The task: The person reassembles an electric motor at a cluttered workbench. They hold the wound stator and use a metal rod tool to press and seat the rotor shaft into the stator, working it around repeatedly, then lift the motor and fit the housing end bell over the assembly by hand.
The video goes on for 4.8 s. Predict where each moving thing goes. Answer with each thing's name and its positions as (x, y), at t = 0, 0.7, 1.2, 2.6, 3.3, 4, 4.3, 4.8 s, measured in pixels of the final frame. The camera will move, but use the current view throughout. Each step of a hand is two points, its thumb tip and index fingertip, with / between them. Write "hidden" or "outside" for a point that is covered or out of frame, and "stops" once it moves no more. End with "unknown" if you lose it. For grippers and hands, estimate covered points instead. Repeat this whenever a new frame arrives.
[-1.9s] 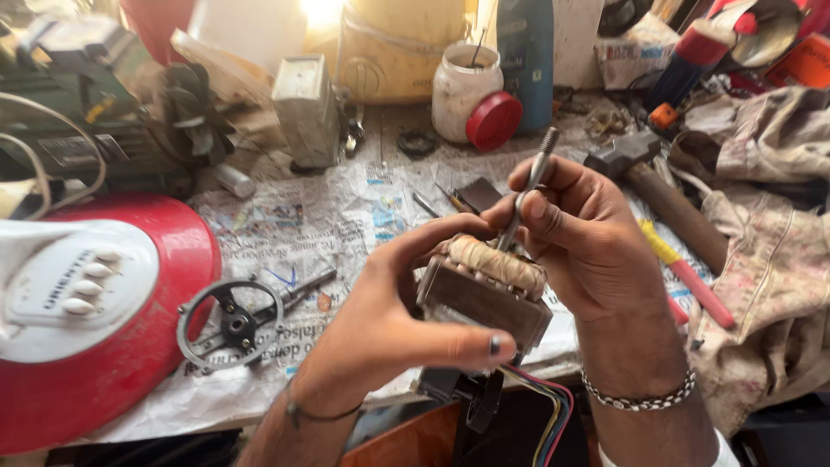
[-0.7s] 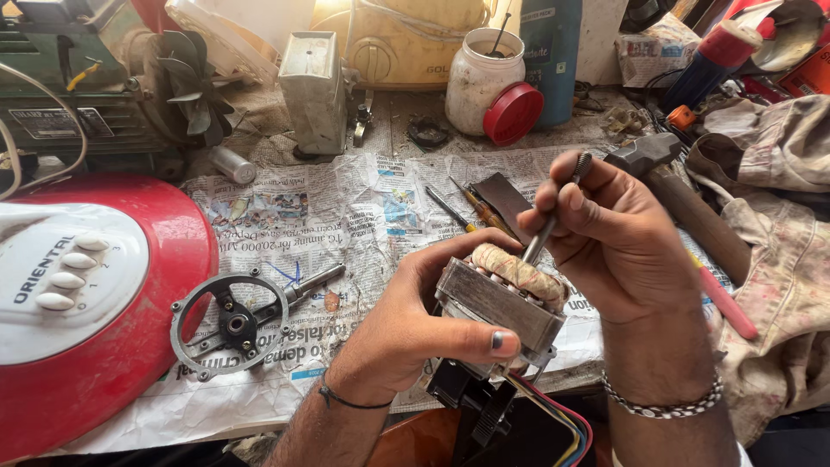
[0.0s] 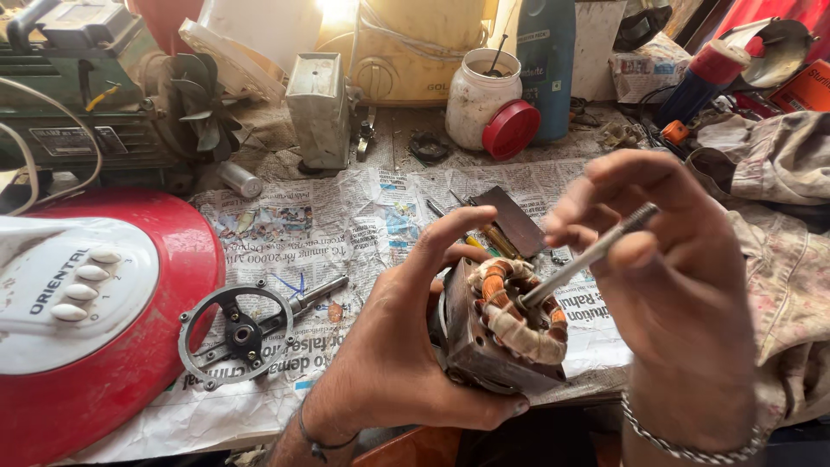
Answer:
electric motor with wound stator and rotor shaft: (503, 324) (490, 307) (497, 328) (528, 266) (533, 306) (560, 355) (548, 360) (548, 357)
left hand: (510, 403)/(490, 205) (516, 384)/(446, 176) (518, 419)/(420, 177) (557, 364)/(506, 238) (563, 429)/(556, 293) (567, 446)/(578, 327) (545, 423)/(560, 316) (538, 416)/(567, 326)
right hand: (625, 248)/(614, 224) (554, 409)/(511, 206) (535, 429)/(502, 280) (592, 299)/(557, 180) (644, 344)/(555, 212) (605, 240)/(575, 222) (609, 247)/(556, 218) (612, 244)/(561, 222)

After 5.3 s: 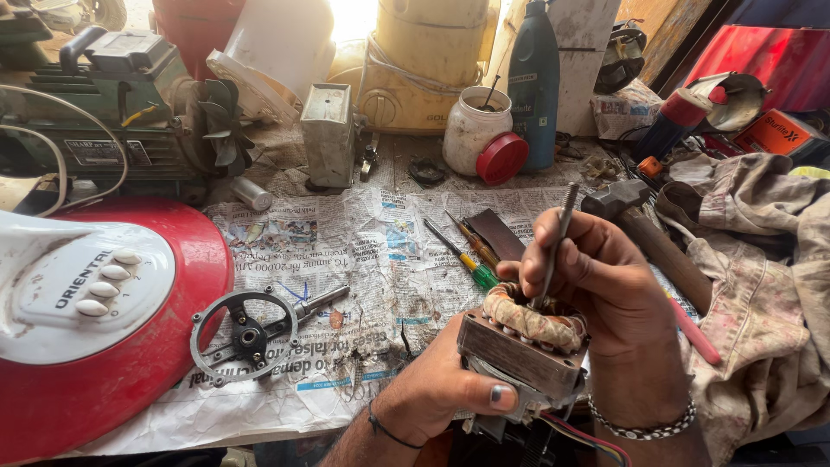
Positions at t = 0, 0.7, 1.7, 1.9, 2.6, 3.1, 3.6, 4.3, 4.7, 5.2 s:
electric motor with wound stator and rotor shaft: (523, 348) (526, 349) (522, 334) (512, 324) (425, 301) (497, 313) stops
left hand: (509, 384)/(537, 315) (515, 392)/(544, 324) (557, 380)/(504, 270) (546, 370)/(481, 258) (493, 325)/(384, 258) (523, 351)/(475, 261) (519, 349)/(472, 262) stops
right hand: (571, 247)/(539, 234) (588, 261)/(533, 231) (661, 308)/(690, 245) (607, 289)/(650, 199) (548, 257)/(541, 207) (557, 288)/(571, 215) (557, 308)/(562, 243) (546, 300)/(562, 236) (536, 308)/(561, 227) (533, 297)/(560, 228)

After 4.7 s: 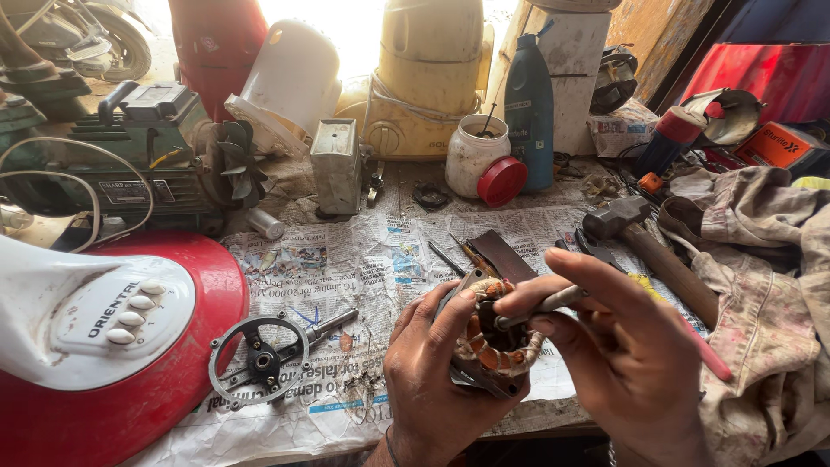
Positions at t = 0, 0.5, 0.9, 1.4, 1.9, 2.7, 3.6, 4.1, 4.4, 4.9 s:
right hand: (535, 330)/(555, 252) (532, 319)/(553, 252) (532, 317)/(555, 247) (519, 314)/(561, 228) (531, 318)/(562, 233) (532, 316)/(554, 246) (528, 309)/(550, 252) (540, 316)/(559, 245) (532, 312)/(568, 234) (540, 317)/(601, 209)

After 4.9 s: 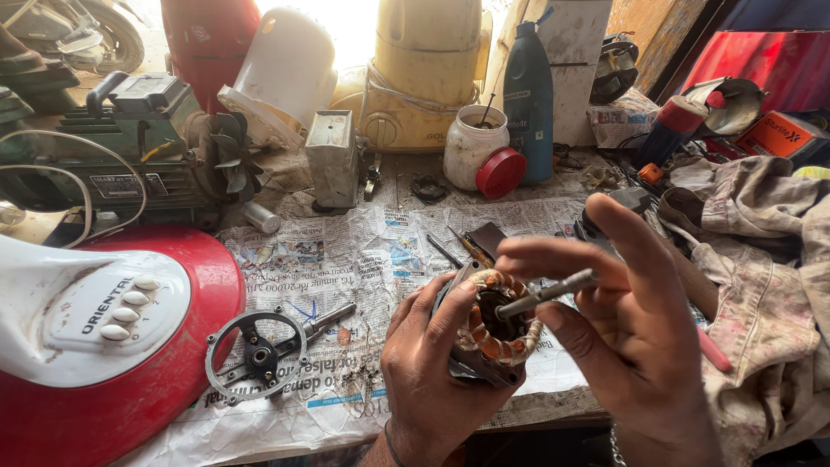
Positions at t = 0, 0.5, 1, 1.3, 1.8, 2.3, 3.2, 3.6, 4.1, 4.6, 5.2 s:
right hand: (541, 308)/(603, 198) (531, 320)/(523, 278) (522, 318)/(530, 289) (523, 312)/(528, 288) (538, 313)/(537, 267) (526, 314)/(525, 279) (521, 311)/(536, 283) (524, 310)/(535, 281) (529, 313)/(524, 274) (516, 304)/(526, 266) (530, 314)/(522, 295)

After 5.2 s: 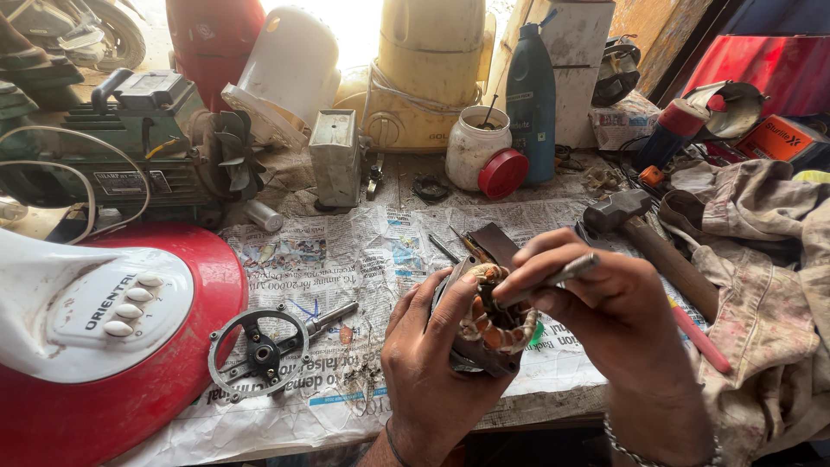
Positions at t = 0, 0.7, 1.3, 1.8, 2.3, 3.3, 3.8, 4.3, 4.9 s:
right hand: (535, 313)/(527, 294) (544, 315)/(535, 274) (524, 298)/(534, 262) (541, 309)/(545, 259) (522, 303)/(529, 277) (543, 313)/(536, 277) (538, 302)/(532, 274) (527, 293)/(536, 263) (536, 304)/(532, 277)

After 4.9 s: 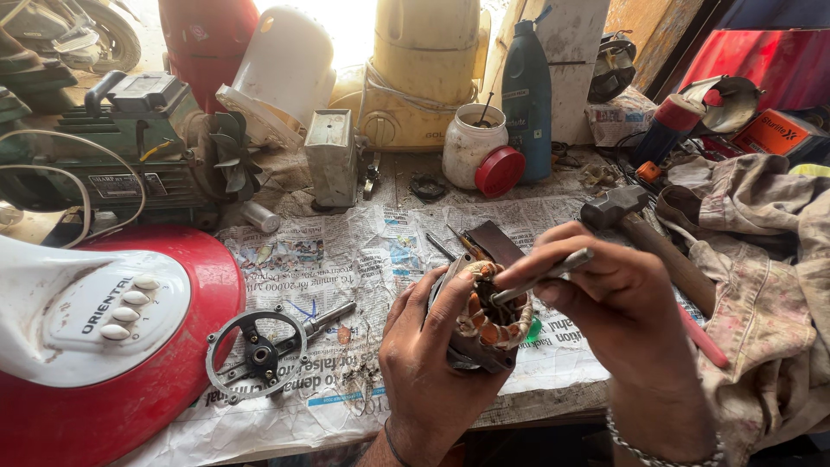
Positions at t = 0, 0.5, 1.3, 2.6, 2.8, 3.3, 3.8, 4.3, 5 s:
right hand: (534, 301)/(530, 274) (532, 292)/(537, 261) (524, 293)/(537, 267) (536, 302)/(531, 268) (518, 291)/(528, 264) (539, 300)/(535, 264) (531, 296)/(524, 271) (514, 287)/(514, 265) (534, 302)/(523, 268)

